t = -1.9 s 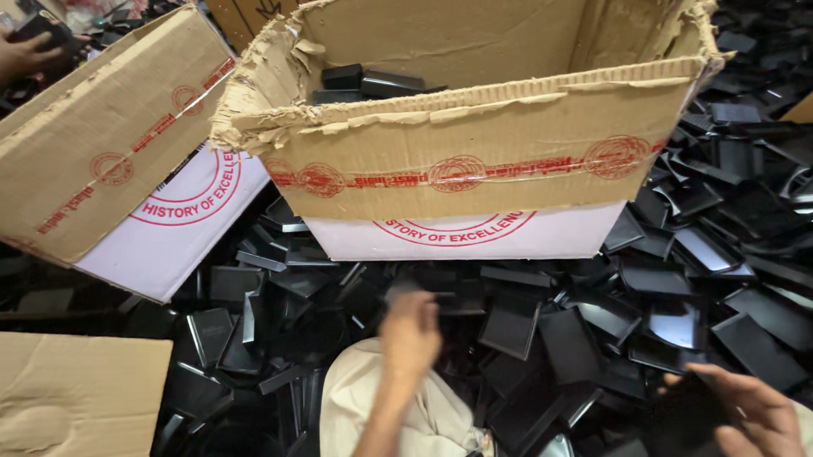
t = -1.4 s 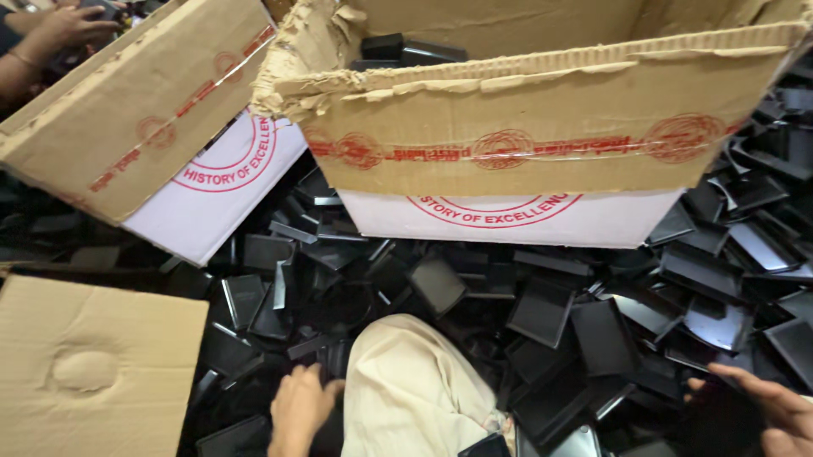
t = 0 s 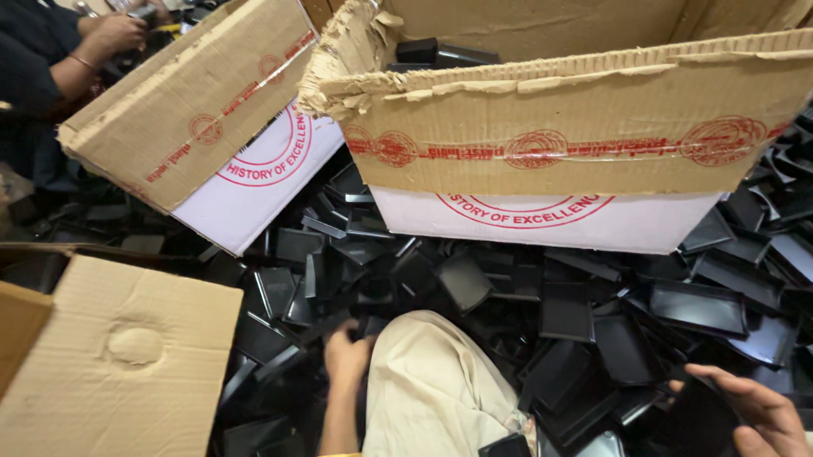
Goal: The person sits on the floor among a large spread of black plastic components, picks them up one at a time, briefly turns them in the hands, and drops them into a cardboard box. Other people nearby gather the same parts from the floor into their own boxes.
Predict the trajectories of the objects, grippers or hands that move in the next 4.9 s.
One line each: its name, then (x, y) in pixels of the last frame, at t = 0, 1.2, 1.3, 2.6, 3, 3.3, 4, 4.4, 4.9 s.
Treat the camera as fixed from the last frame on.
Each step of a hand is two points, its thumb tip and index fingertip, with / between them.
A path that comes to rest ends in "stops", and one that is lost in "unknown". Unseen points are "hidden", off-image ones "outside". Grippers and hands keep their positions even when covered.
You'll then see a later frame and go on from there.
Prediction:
black plastic case half: (699, 419) (670, 402) (671, 410) (737, 440) (696, 422) (723, 442) (507, 61) stops
ribbed black plastic case half: (362, 330) (304, 410) (337, 367) (645, 455) (685, 449) outside hidden hidden hidden
left hand: (385, 326)/(360, 308) (310, 416)/(292, 406) (344, 394)/(331, 385) (649, 445)/(606, 403) (653, 435)/(661, 412) outside (639, 300)/(647, 251) (587, 331)/(576, 312) (569, 343)/(563, 324)
right hand: (735, 412)/(713, 366) (714, 393)/(683, 353) (706, 380)/(665, 350) outside/(751, 401) (801, 431)/(693, 396) outside/(740, 436) (633, 180)/(639, 151) (635, 191)/(664, 160) (641, 199)/(657, 174)

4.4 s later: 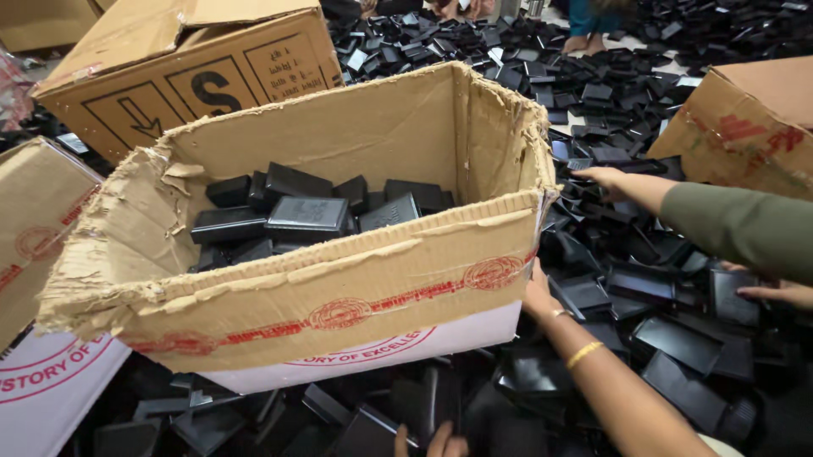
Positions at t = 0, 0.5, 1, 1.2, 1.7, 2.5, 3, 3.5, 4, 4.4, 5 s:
black plastic case half: hidden hidden (539, 443) outside outside outside outside outside outside hidden hidden
ribbed black plastic case half: hidden hidden outside outside outside outside outside outside outside (278, 161) (292, 225)
left hand: (481, 427)/(467, 407) (466, 451)/(456, 430) (479, 447)/(474, 427) outside/(506, 445) outside/(520, 437) outside outside outside outside/(541, 454) (443, 368)/(451, 350) (498, 433)/(483, 399)
right hand: (481, 271)/(496, 236) (487, 278)/(494, 250) (564, 423)/(557, 367) outside/(554, 423) outside/(563, 443) outside outside outside outside (499, 342)/(503, 317) (544, 365)/(546, 333)

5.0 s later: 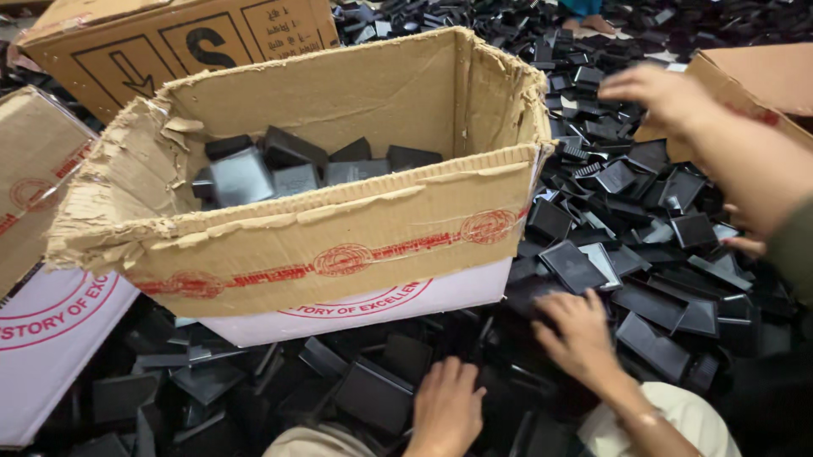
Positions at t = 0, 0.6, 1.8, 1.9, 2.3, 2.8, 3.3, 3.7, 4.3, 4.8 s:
black plastic case half: hidden hidden (400, 440) (452, 443) (480, 450) (518, 437) (310, 103) (258, 192) stops
black plastic case half: hidden hidden (496, 401) (517, 429) (535, 442) outside hidden hidden hidden hidden
ribbed black plastic case half: hidden hidden hidden hidden hidden hidden hidden hidden (499, 395) (520, 396)
left hand: (487, 381)/(473, 351) (479, 449)/(474, 439) outside/(398, 408) outside/(439, 421) outside/(484, 446) outside/(476, 445) (354, 233)/(333, 201) (429, 382)/(420, 334) (517, 438)/(495, 389) (500, 424)/(489, 385)
right hand: (531, 323)/(534, 294) (581, 412)/(603, 377) (477, 429)/(481, 375) outside/(505, 392) outside/(534, 386) outside/(534, 382) (507, 305)/(509, 261) (505, 324)/(526, 293) (563, 431)/(544, 348) (570, 401)/(548, 348)

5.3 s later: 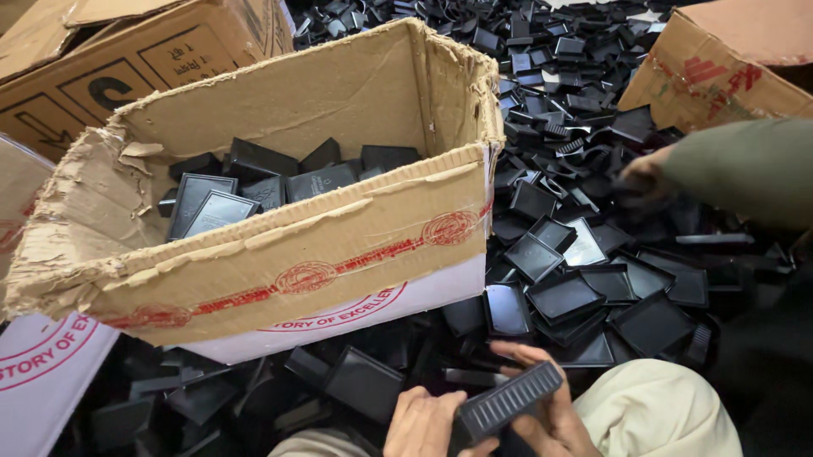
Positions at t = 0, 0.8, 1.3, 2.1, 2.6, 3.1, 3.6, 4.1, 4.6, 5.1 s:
torn cardboard box with red tape: (282, 213) (282, 213) (282, 213) (282, 213) (282, 213) (282, 213) (282, 213) (282, 213) (282, 213) (310, 208)
ribbed black plastic case half: (508, 402) (494, 417) (496, 419) (235, 101) (228, 149) (228, 149) (228, 149) (228, 149) (228, 149) hidden
black plastic tray piece: hidden hidden hidden hidden (521, 314) (645, 325) (680, 362) (706, 387) (646, 366) hidden
left hand: (500, 429)/(460, 386) (487, 443)/(495, 398) (485, 453)/(469, 379) (360, 259)/(358, 240) (452, 369)/(426, 338) outside/(510, 429) outside/(497, 438) (397, 363)/(394, 340) (366, 383)/(327, 356) (369, 246)/(329, 233)
right hand: (518, 413)/(525, 356) (519, 450)/(509, 400) outside/(506, 398) (486, 326)/(500, 303) (534, 348)/(531, 320) (643, 344)/(695, 290) (717, 346)/(716, 310) (733, 371)/(731, 329) (638, 364)/(650, 313) (473, 380)/(474, 310)

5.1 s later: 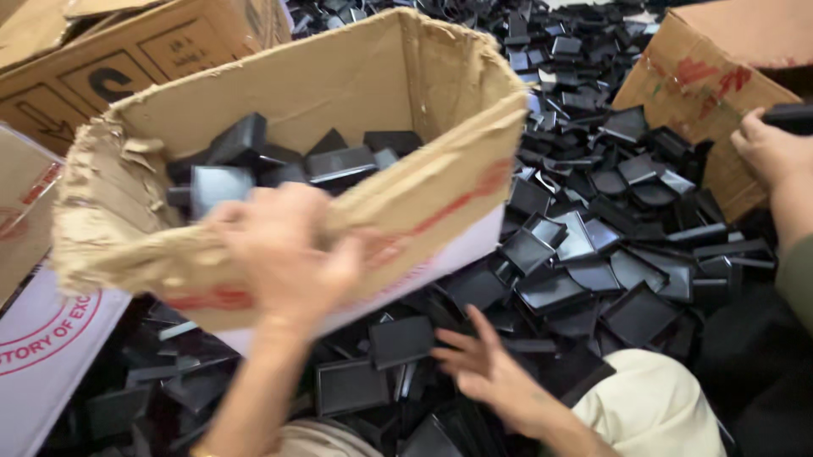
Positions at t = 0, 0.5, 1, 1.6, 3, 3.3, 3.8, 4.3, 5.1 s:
torn cardboard box with red tape: (311, 197) (525, 112) (560, 158) stops
ribbed black plastic case: hidden hidden hidden (336, 262) (475, 400) (565, 56) hidden hidden hidden
ribbed black plastic case half: hidden hidden hidden hidden hidden hidden (308, 285) (393, 354) (436, 368)
black plastic case half: hidden hidden hidden hidden hidden (394, 346) (400, 344) (426, 355) (452, 358)
left hand: (369, 232)/(330, 219) (549, 174)/(539, 171) (393, 147)/(388, 133) (334, 278)/(322, 254) (464, 421)/(453, 382) (314, 285)/(309, 259) (303, 296)/(292, 280) (420, 386)/(383, 334) (443, 375)/(432, 354)
right hand: (467, 365)/(469, 300) (532, 221)/(513, 214) (515, 304)/(520, 272) (485, 356)/(470, 316) (494, 412)/(484, 354) (544, 169)/(593, 121) (417, 374)/(416, 337) (428, 367)/(418, 310) (490, 361)/(453, 316)

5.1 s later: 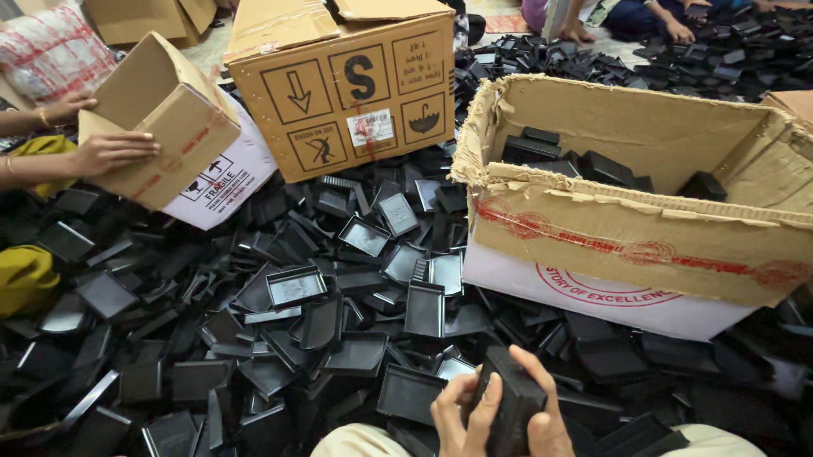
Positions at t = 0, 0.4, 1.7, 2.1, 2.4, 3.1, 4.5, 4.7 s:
ribbed black plastic case half: (498, 404) (546, 410) hidden hidden hidden hidden hidden hidden
black plastic case half: (518, 396) (555, 405) hidden hidden hidden hidden hidden hidden
bunch of black plastic parts: hidden (374, 220) (382, 206) (375, 279) (378, 312) hidden hidden hidden
black plastic case half: hidden hidden hidden hidden hidden (327, 355) outside (539, 339)
black plastic case half: hidden hidden hidden hidden hidden (537, 415) outside (558, 344)
left hand: (504, 412)/(499, 388) (502, 440)/(496, 392) (353, 154)/(346, 151) (377, 240)/(393, 234) (371, 375)/(375, 351) (327, 366)/(317, 317) outside/(504, 436) (468, 420)/(453, 361)
right hand: (558, 408)/(519, 355) (627, 364)/(571, 353) (399, 157)/(429, 154) (373, 238)/(379, 228) (423, 367)/(402, 339) (516, 437)/(518, 392) outside/(544, 412) (605, 343)/(615, 310)

